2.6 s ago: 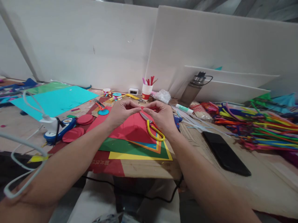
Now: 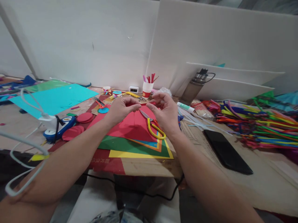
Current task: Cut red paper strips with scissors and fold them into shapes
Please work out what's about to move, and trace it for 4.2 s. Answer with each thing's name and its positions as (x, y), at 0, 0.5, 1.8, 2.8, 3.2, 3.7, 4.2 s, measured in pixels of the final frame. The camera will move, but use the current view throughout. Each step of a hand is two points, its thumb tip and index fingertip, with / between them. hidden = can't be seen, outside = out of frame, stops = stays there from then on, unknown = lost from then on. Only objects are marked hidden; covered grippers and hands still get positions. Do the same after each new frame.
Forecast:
right hand: (147, 103)/(152, 97) (144, 106)/(150, 99) (144, 106)/(146, 107) (145, 106)/(148, 110) (148, 105)/(149, 108) (149, 104)/(150, 107) (149, 103)/(151, 107)

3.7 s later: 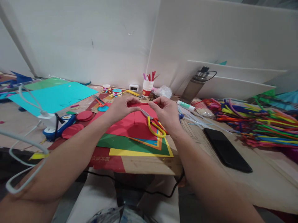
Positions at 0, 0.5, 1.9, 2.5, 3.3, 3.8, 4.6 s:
left hand: (143, 109)/(142, 104) (142, 106)/(139, 104) (141, 108)/(139, 110) (140, 108)/(138, 111) (141, 104)/(137, 108) (143, 105)/(139, 101) (140, 102)/(138, 104)
right hand: (149, 102)/(151, 105) (150, 101)/(152, 105) (148, 103)/(149, 107) (149, 100)/(148, 102) (152, 100)/(153, 103) (154, 97)/(157, 103) (154, 98)/(157, 104)

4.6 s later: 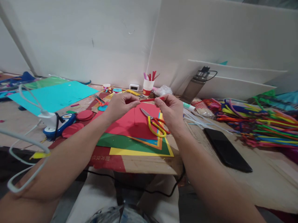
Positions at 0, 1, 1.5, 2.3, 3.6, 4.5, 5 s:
red paper strip: (147, 100) (147, 103) (151, 106) (148, 104) (143, 111) stops
left hand: (140, 102)/(139, 103) (140, 106)/(139, 108) (142, 108)/(141, 109) (142, 107)/(139, 111) (143, 112)/(142, 111) stops
right hand: (155, 97)/(157, 103) (150, 102)/(150, 103) (144, 107)/(145, 108) (152, 101)/(152, 105) (148, 109)/(148, 113) stops

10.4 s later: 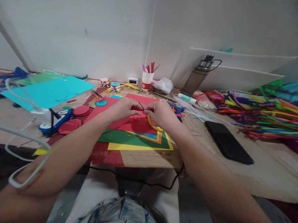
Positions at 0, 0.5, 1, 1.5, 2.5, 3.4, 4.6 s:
red paper strip: (142, 111) (143, 109) (143, 109) (143, 110) (144, 107) (144, 106) (143, 104)
left hand: (140, 113)/(143, 111) (139, 111)/(140, 109) (141, 112)/(141, 109) (140, 109)/(140, 111) (141, 106)/(139, 104) (145, 103)/(142, 101) (146, 102)/(141, 104)

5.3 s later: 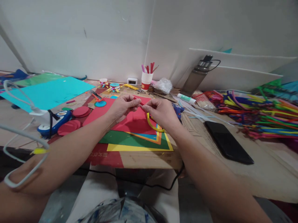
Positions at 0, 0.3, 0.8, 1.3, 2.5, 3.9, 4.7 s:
red paper strip: (142, 104) (141, 103) (142, 105) (141, 103) (133, 103) (121, 83) (129, 86)
left hand: (143, 99)/(136, 103) (140, 97)/(135, 102) (144, 99)/(140, 104) (142, 98)/(138, 103) (125, 90)/(123, 91) (135, 98)/(131, 100) (140, 98)/(134, 104)
right hand: (142, 106)/(145, 111) (143, 106)/(144, 111) (142, 105)/(146, 111) (142, 106)/(144, 111) (140, 113)/(144, 119) (137, 110)/(139, 114) (137, 108)/(139, 114)

